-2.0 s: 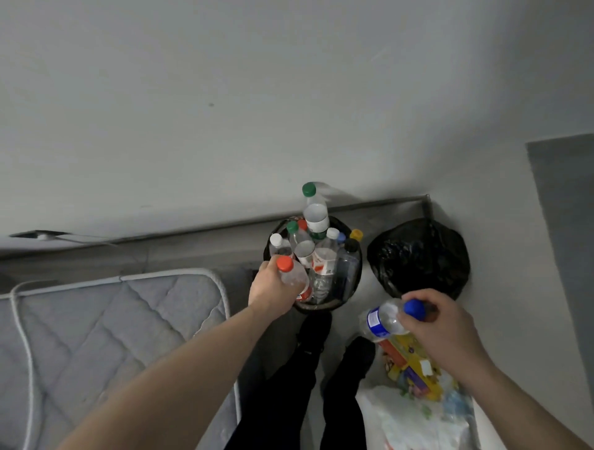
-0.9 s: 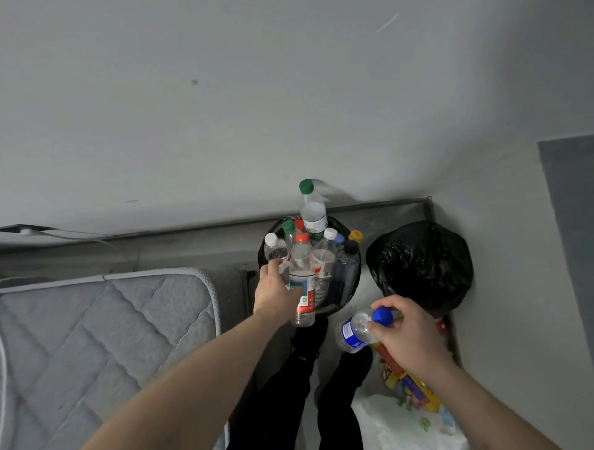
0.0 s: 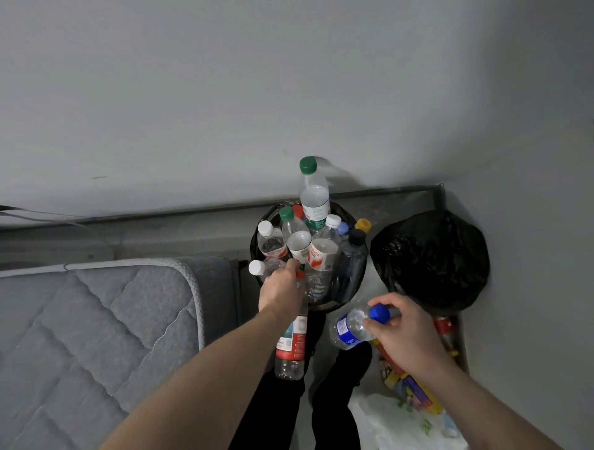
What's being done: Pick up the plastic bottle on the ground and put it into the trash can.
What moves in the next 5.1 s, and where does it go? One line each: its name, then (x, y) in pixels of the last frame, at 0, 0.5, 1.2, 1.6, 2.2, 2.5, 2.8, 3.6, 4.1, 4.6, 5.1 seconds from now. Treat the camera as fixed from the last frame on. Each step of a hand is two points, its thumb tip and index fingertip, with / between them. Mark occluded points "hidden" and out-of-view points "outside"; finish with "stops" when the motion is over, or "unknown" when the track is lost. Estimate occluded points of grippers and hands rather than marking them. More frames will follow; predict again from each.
red-capped water bottle: (293, 329) (311, 336) (290, 289) (299, 269) (298, 267) (298, 267) (298, 267) (297, 257) (300, 260) stops
blue-capped Pepsi bottle: (355, 328) (354, 317) (368, 302) (357, 303) (349, 273) (336, 241) (333, 252) (346, 260) (371, 375) stops
dark bottle with black cap: (350, 265) (350, 265) (350, 265) (350, 265) (350, 265) (350, 265) (350, 265) (371, 269) (371, 276) (386, 282) hidden
left hand: (300, 282)/(297, 270) (312, 283)/(300, 269) (307, 247)/(289, 243) (306, 230)/(298, 219) (282, 269)/(285, 249) (268, 255)/(271, 240) (275, 259)/(277, 244) (338, 279)/(320, 267) (333, 289)/(328, 283) (339, 319)/(343, 312) (368, 334)/(374, 321)
right hand: (366, 324)/(368, 307) (365, 312)/(368, 295) (379, 294)/(380, 278) (365, 294)/(365, 278) (358, 257)/(363, 237) (337, 210)/(337, 192) (320, 215)/(323, 201) (359, 268)/(381, 245) (361, 283)/(367, 258) (388, 294)/(391, 268) (421, 368)/(428, 356)

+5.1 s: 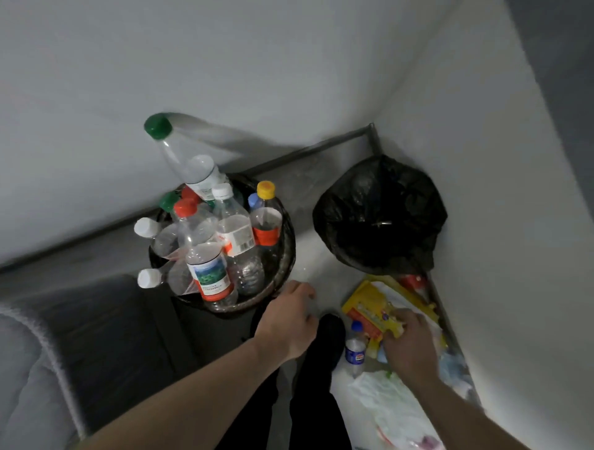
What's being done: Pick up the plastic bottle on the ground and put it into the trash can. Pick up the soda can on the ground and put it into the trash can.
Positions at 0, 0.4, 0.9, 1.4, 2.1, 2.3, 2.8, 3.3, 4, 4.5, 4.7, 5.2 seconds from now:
blue-capped Pepsi bottle: (355, 350) (357, 335) (363, 332) (401, 229) (365, 225) stops
left hand: (310, 316)/(316, 298) (329, 318)/(333, 305) (325, 316)/(332, 306) (323, 296)/(328, 293) (393, 342)/(397, 324) (425, 371)/(430, 353) outside outside outside outside outside outside
right hand: (386, 334)/(391, 317) (345, 342)/(358, 332) (359, 331)/(378, 318) (402, 233)/(431, 212) (473, 428)/(493, 406) outside/(494, 445) outside outside outside outside outside outside

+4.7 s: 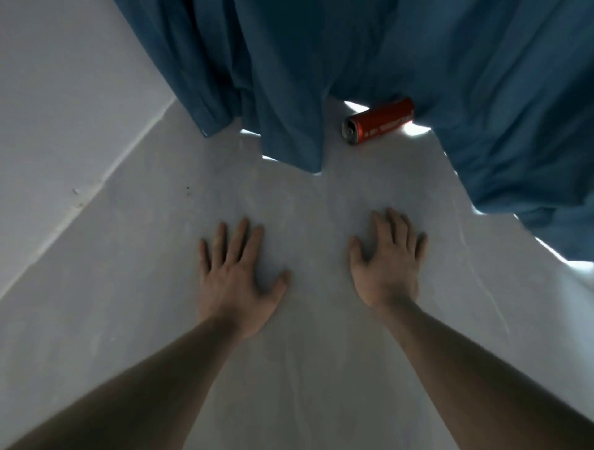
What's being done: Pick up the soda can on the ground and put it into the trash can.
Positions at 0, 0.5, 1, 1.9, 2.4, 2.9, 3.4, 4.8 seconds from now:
red soda can: (378, 121) (392, 111) (400, 296) (405, 419) outside hidden outside outside
left hand: (287, 270)/(256, 224) (282, 265)/(255, 222) (282, 267)/(256, 225) outside/(245, 418) outside outside outside outside
right hand: (355, 240)/(376, 215) (356, 156)/(355, 118) (350, 356)/(355, 329) outside/(352, 431) outside unknown

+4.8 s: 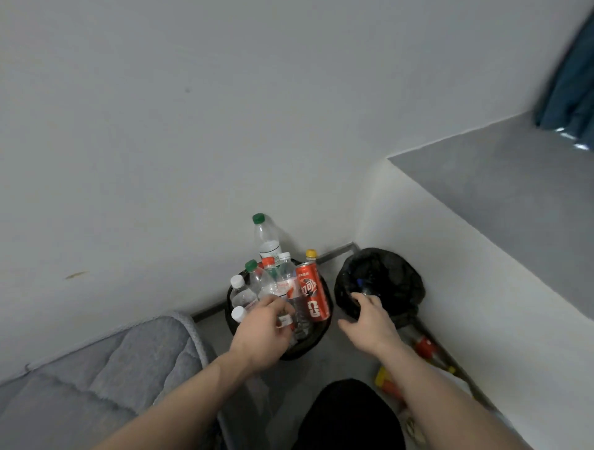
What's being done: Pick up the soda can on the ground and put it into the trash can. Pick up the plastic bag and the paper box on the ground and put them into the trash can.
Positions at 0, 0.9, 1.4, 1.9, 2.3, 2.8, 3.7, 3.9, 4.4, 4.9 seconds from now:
yellow-capped bottle with red label: (426, 348) (426, 348) (426, 348) (426, 348) (426, 348) (413, 350) (460, 337) (368, 295) (229, 254) (274, 284)
white plastic bag with green print: outside outside outside outside outside outside outside (541, 415) (410, 311) (411, 309)
yellow snack package: (390, 382) (390, 382) (390, 382) (424, 389) (431, 402) (418, 405) stops
left hand: (287, 327)/(294, 316) outside (480, 411)/(480, 398) (454, 436)/(458, 384) (480, 429)/(466, 408) (432, 375)/(436, 364) (495, 349)/(477, 328) (393, 293)/(380, 272) (234, 237)/(214, 236) (275, 259)/(257, 267)
right hand: (337, 318)/(352, 292) outside outside outside outside outside outside outside (506, 305)/(494, 302) (471, 290)/(464, 289)

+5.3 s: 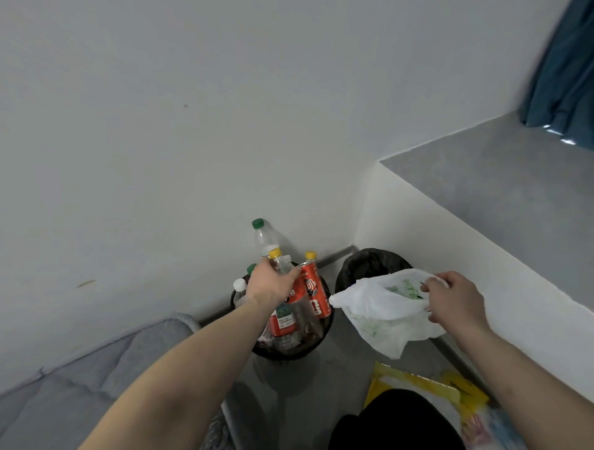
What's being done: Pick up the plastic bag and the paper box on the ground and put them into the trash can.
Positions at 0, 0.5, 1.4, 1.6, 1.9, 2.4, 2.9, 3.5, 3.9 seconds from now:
yellow-capped bottle with red label: (296, 292) (299, 294) (307, 289) (303, 280) (289, 271) (305, 279) stops
white plastic bag with green print: (390, 308) (382, 314) (386, 324) (385, 326) (381, 323) (388, 321) (429, 284) (409, 277) (424, 311)
blue trash can with black liner: (373, 274) (373, 274) (373, 274) (373, 274) (373, 274) (373, 274) (372, 288) (377, 293) (410, 328)
left hand: (301, 266)/(279, 266) (304, 272)/(269, 251) (330, 321)/(332, 303) (325, 309)/(322, 300) (325, 290)/(318, 287) (334, 315)/(327, 294) (362, 318)/(367, 300) (379, 323)/(375, 314) (380, 322)/(381, 311)
right hand: (431, 282)/(427, 280) (423, 288)/(415, 290) (416, 301)/(411, 301) (419, 303)/(413, 306) (416, 301)/(410, 302) (422, 293)/(417, 296) (477, 261)/(476, 258) (417, 281)/(415, 277) (411, 326)/(416, 331)

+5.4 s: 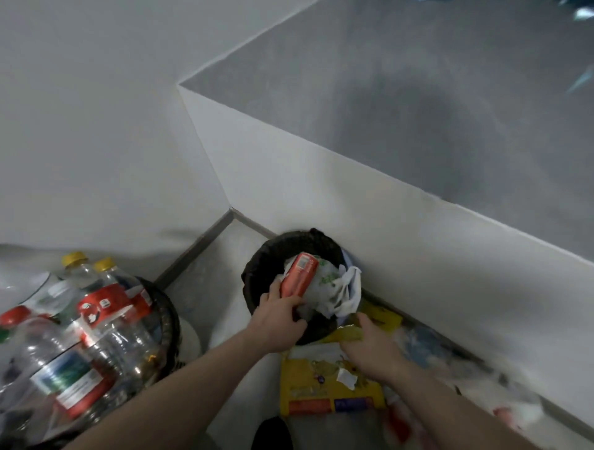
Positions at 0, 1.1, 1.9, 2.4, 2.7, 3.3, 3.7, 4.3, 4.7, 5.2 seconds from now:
red soda can: (298, 276) (250, 261) stops
clear plastic bag with red print: (478, 404) (478, 404) (478, 404) (478, 404) (457, 438) outside hidden hidden hidden hidden
left hand: (305, 320)/(307, 300) (406, 398)/(387, 359) outside outside outside outside unknown
right hand: (340, 337)/(344, 321) outside outside outside outside/(476, 390) outside unknown

